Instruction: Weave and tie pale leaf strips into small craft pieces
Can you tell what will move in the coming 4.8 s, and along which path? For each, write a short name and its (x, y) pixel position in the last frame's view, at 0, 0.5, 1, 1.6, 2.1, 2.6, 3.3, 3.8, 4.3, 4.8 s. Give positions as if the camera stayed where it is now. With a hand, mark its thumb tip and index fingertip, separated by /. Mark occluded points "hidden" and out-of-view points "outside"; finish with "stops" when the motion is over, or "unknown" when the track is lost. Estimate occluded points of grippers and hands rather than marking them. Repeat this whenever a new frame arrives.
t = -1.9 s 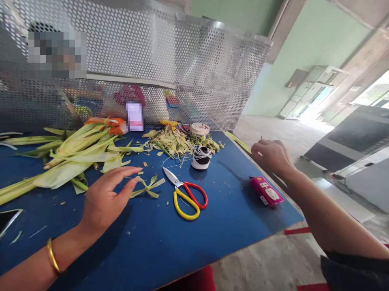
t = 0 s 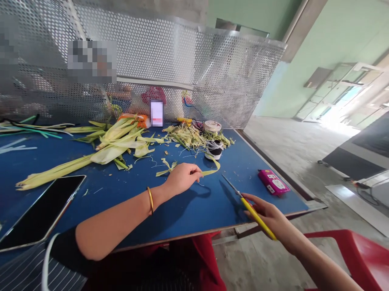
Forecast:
scissors with red and yellow handles: (241, 196) (245, 204) (239, 199) (241, 199) (244, 197) (244, 181) stops
pale leaf strip: (208, 172) (215, 172) (219, 178) (216, 180) (213, 174) (189, 168) (190, 170) (193, 171) (164, 164) (177, 161)
small tapered leaf offcut: hidden hidden hidden hidden (220, 179) (220, 179) (273, 178) hidden hidden hidden
left hand: (201, 174)/(200, 181) (213, 177)/(211, 182) (219, 182)/(216, 188) (218, 182)/(215, 187) (211, 177)/(210, 183) (189, 171)/(190, 178) (189, 173)/(189, 179) (194, 174)/(192, 178) (170, 156)/(171, 165) (177, 164)/(174, 171)
right hand: (243, 209)/(239, 195) (260, 224)/(241, 203) (239, 209)/(234, 199) (239, 209)/(235, 201) (243, 205)/(241, 198) (241, 181)/(245, 185) (282, 181)/(281, 178) (311, 194)/(318, 178) (174, 156)/(166, 157) (182, 151)/(186, 155)

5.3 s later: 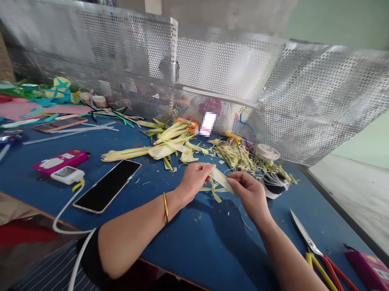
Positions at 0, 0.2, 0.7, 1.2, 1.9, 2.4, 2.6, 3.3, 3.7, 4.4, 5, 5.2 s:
pale leaf strip: (222, 179) (226, 195) (226, 185) (227, 189) (238, 181) (238, 185) (231, 169) (231, 167) (228, 172) (219, 175) stops
left hand: (217, 164)/(211, 177) (223, 172)/(215, 183) (220, 169)/(216, 179) (229, 173)/(221, 180) (231, 184)/(229, 193) (236, 200)/(228, 201) (231, 186)/(223, 190) (224, 178)/(220, 186) (227, 177)/(230, 171) (217, 175)/(212, 183) (214, 173)/(210, 182) (217, 173)/(214, 182)
right hand: (227, 179)/(228, 178) (223, 183)/(224, 185) (229, 177)/(226, 186) (227, 180)/(229, 189) (252, 168)/(251, 176) (252, 167)/(251, 177) (235, 173)/(234, 179) (222, 181)/(227, 190) (231, 189)/(234, 193) (295, 230)/(296, 228) (321, 265)/(314, 248) (314, 267)/(303, 241)

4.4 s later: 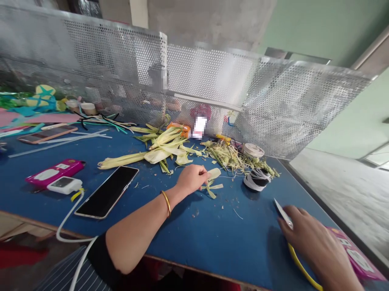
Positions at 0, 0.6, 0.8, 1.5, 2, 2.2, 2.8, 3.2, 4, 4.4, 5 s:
scissors with red and yellow handles: (290, 224) (294, 228) (292, 231) (232, 198) (236, 196) (239, 195) (233, 179) (251, 200) (250, 195) stops
pale leaf strip: (213, 174) (211, 172) (213, 172) (218, 176) (215, 177) (205, 166) (204, 165) (211, 170) (210, 171) (210, 167) (210, 165)
left hand: (210, 174)/(207, 182) (208, 172)/(205, 181) (210, 172)/(208, 180) (214, 176)/(213, 183) (215, 175)/(211, 183) (208, 165)/(206, 173) (206, 164)/(206, 171) (212, 169)/(210, 178) (206, 164)/(206, 169) (216, 174)/(212, 177) (213, 172)/(208, 175)
right hand: (278, 215)/(279, 214) (300, 243)/(295, 230) (292, 242)/(285, 224) (227, 207)/(227, 194) (230, 204)/(231, 195) (236, 204)/(237, 195) (230, 183)/(233, 180) (253, 195)/(254, 193) (217, 176)/(220, 182) (214, 177)/(217, 187) (217, 182)/(211, 178)

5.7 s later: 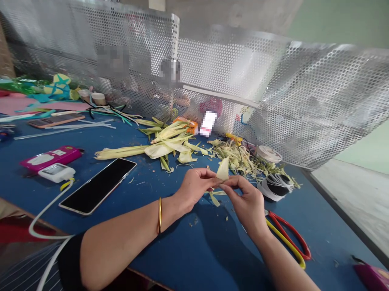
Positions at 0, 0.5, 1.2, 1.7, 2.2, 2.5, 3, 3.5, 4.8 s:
pale leaf strip: (222, 171) (223, 168) (222, 170) (218, 169) (220, 169) (226, 173) (231, 177) (225, 170) (229, 176)
right hand: (223, 184)/(224, 188) (223, 183)/(225, 186) (225, 182)/(229, 180) (226, 185)/(219, 186) (227, 183)/(224, 188) (225, 184)/(224, 188) (223, 182)/(231, 180) (226, 183)/(225, 186) (225, 182)/(231, 177)

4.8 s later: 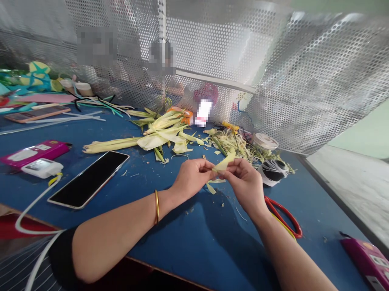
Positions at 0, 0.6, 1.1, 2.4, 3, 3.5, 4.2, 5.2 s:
pale leaf strip: (224, 164) (225, 164) (219, 159) (222, 158) (218, 156) (216, 158) (221, 158) (216, 158)
left hand: (222, 173)/(219, 172) (219, 172)/(217, 176) (218, 167)/(212, 168) (218, 167)/(218, 171) (217, 167)/(215, 172) stops
right hand: (220, 170)/(225, 165) (218, 169)/(226, 169) (220, 166)/(222, 166) (222, 169)/(222, 171) (222, 170)/(220, 172) (222, 169)/(219, 173) (223, 169)/(223, 171) (224, 170)/(219, 173)

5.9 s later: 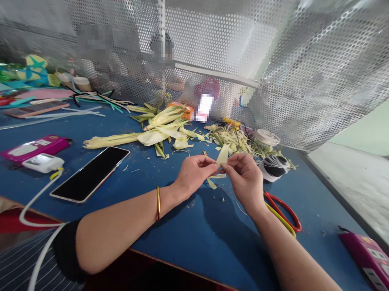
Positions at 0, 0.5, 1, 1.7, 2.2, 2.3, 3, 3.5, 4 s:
right hand: (223, 165)/(230, 162) (222, 167)/(219, 169) (222, 166)/(221, 168) (222, 164)/(229, 158) (223, 166)/(218, 170) (223, 166)/(218, 170) (221, 166)/(227, 163) (220, 167)/(223, 164) (222, 167)/(217, 169)

